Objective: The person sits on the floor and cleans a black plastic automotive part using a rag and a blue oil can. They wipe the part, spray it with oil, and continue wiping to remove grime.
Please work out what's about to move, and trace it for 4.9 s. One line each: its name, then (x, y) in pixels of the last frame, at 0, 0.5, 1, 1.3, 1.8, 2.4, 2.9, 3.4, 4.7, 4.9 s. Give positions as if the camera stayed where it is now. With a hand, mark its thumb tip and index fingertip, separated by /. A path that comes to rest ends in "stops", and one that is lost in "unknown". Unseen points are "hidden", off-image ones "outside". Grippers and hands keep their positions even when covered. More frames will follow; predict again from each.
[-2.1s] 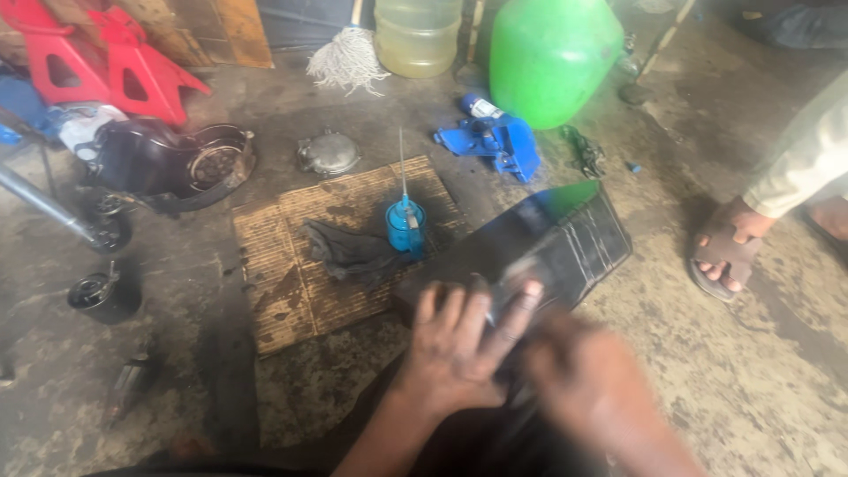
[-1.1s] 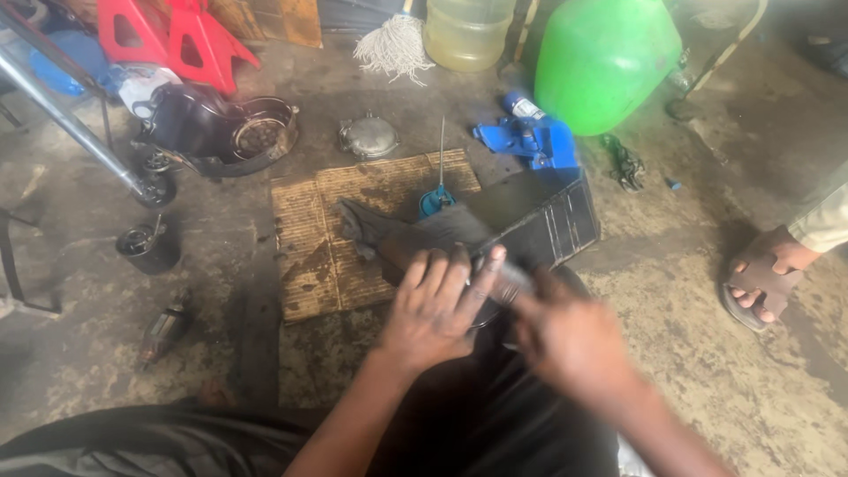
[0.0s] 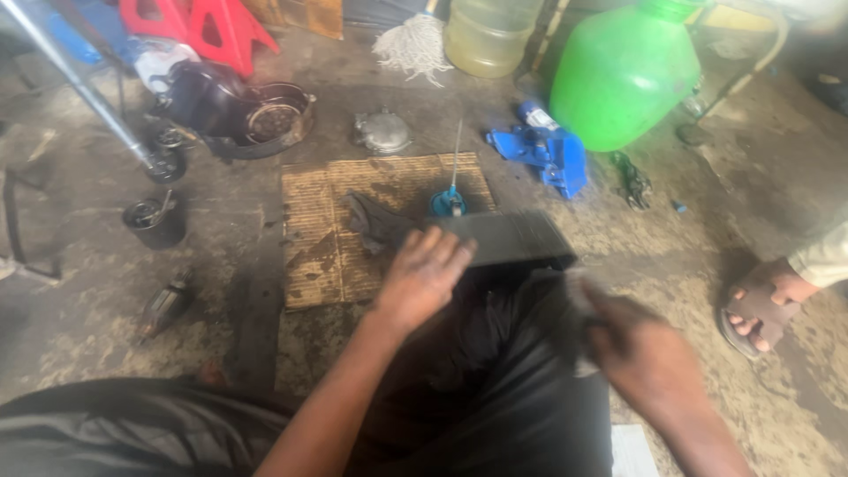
black plastic automotive cover: (497, 249) (474, 199) (550, 279) (541, 274) (545, 276) (559, 281) (555, 281) (552, 277) stops
light grey wiping rag: (580, 305) (565, 279) (519, 283) (500, 281) (506, 281) (497, 292) (490, 294) (483, 293) (471, 306) (463, 307)
left hand: (444, 278)/(471, 240) (371, 238)/(391, 196) (452, 278)/(476, 255) (456, 277)/(472, 240) (453, 283)/(474, 243) (461, 288)/(453, 230) (462, 283)/(439, 225) (459, 283)/(440, 215) stops
right hand: (592, 328)/(585, 277) (569, 315)/(563, 256) (524, 325)/(520, 264) (512, 324)/(496, 265) (512, 324)/(500, 265) (506, 335)/(489, 278) (498, 337)/(489, 278) (492, 333)/(477, 278) (468, 343)/(474, 287) (465, 343)/(461, 288)

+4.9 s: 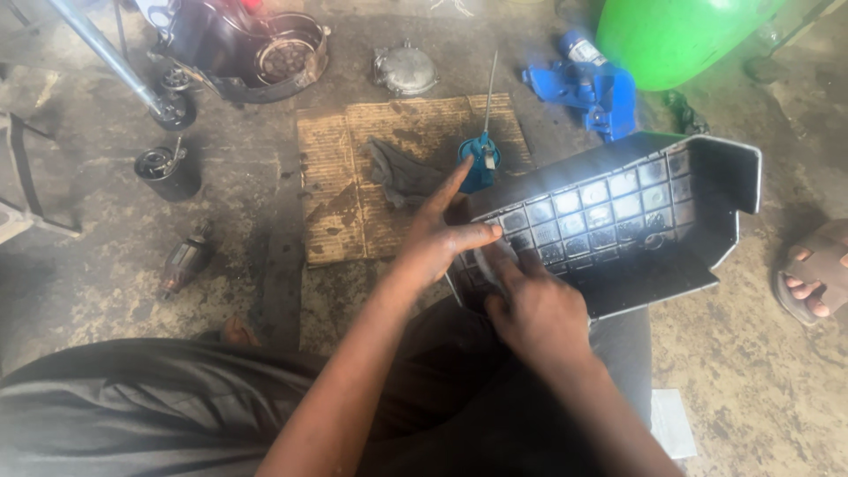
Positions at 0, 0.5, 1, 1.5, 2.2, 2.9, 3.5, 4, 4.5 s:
light grey wiping rag: (493, 262) (474, 268) (474, 269) (473, 276) (480, 277) (495, 271) (504, 267) (520, 264) (517, 265)
right hand: (495, 301)/(491, 242) (476, 310)/(471, 250) (477, 306)/(479, 251) (478, 312)/(477, 266) (494, 306)/(484, 266) (501, 311)/(494, 257) (508, 304)/(510, 257) (521, 301)/(528, 252) (515, 297)/(518, 249)

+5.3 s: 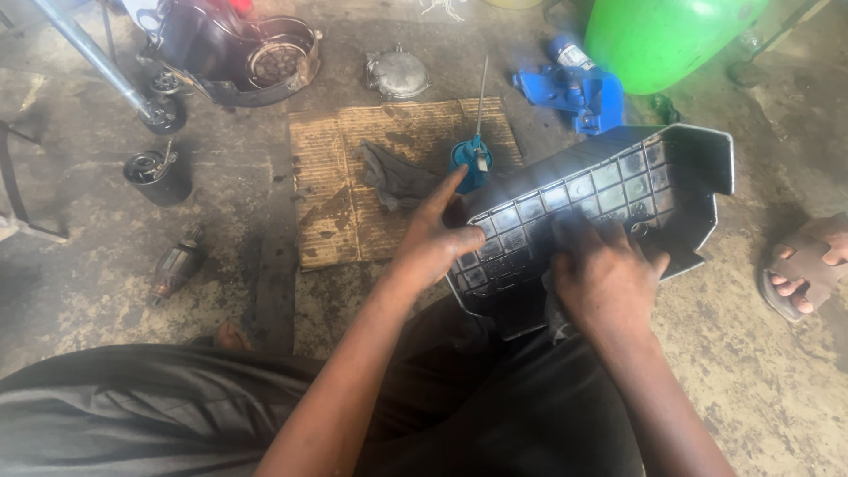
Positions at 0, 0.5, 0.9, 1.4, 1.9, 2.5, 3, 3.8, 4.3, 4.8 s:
black plastic automotive cover: (587, 223) (587, 223) (585, 226) (586, 228) (588, 230) (581, 229) (584, 231) (584, 229) (598, 238) (606, 238)
light grey wiping rag: (558, 285) (565, 272) (584, 280) (590, 263) (612, 255) (605, 240) (626, 277) (640, 277) (646, 307) (665, 319)
left hand: (482, 238)/(464, 168) (481, 241)/(464, 164) (482, 239)/(461, 167) (475, 245)/(472, 162) (476, 242)/(469, 158) (471, 250)/(474, 165) (468, 250)/(471, 169) (474, 254)/(467, 155) (483, 263)/(483, 148) (482, 267)/(499, 166)
right hand: (568, 260)/(568, 225) (570, 269)/(571, 220) (591, 259)/(597, 212) (601, 251)/(597, 209) (619, 247)/(623, 202) (597, 247)/(609, 187) (631, 224)/(660, 176) (637, 207)/(649, 202) (645, 266)/(672, 216) (657, 269)/(689, 251)

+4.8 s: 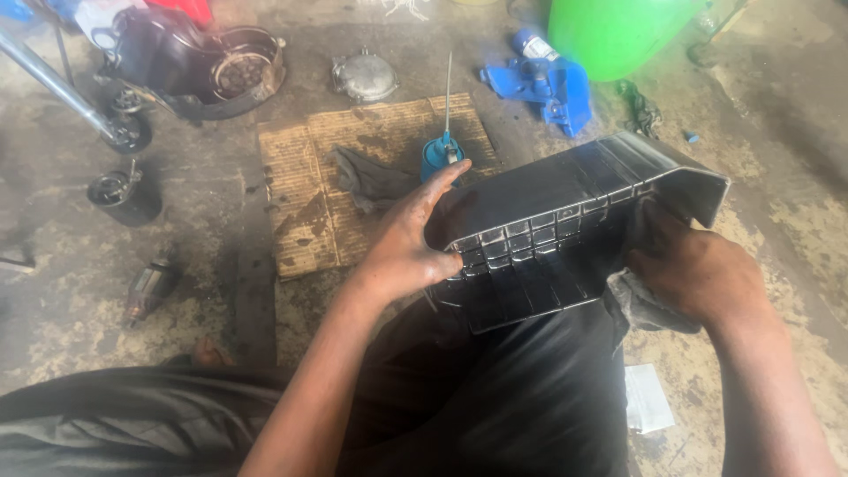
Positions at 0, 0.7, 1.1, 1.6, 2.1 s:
black plastic automotive cover: (572, 228) (582, 221) (597, 234) (600, 228) (607, 232)
light grey wiping rag: (639, 302) (584, 332) (580, 336) (581, 331) hidden
left hand: (455, 265)/(464, 163) (493, 250)/(468, 160) (514, 277)/(516, 180) (502, 275)/(506, 179) (512, 277)/(507, 175)
right hand: (627, 254)/(657, 235) (565, 289)/(539, 260) (539, 301)/(529, 280) (536, 295)/(532, 284) (526, 299)/(510, 272)

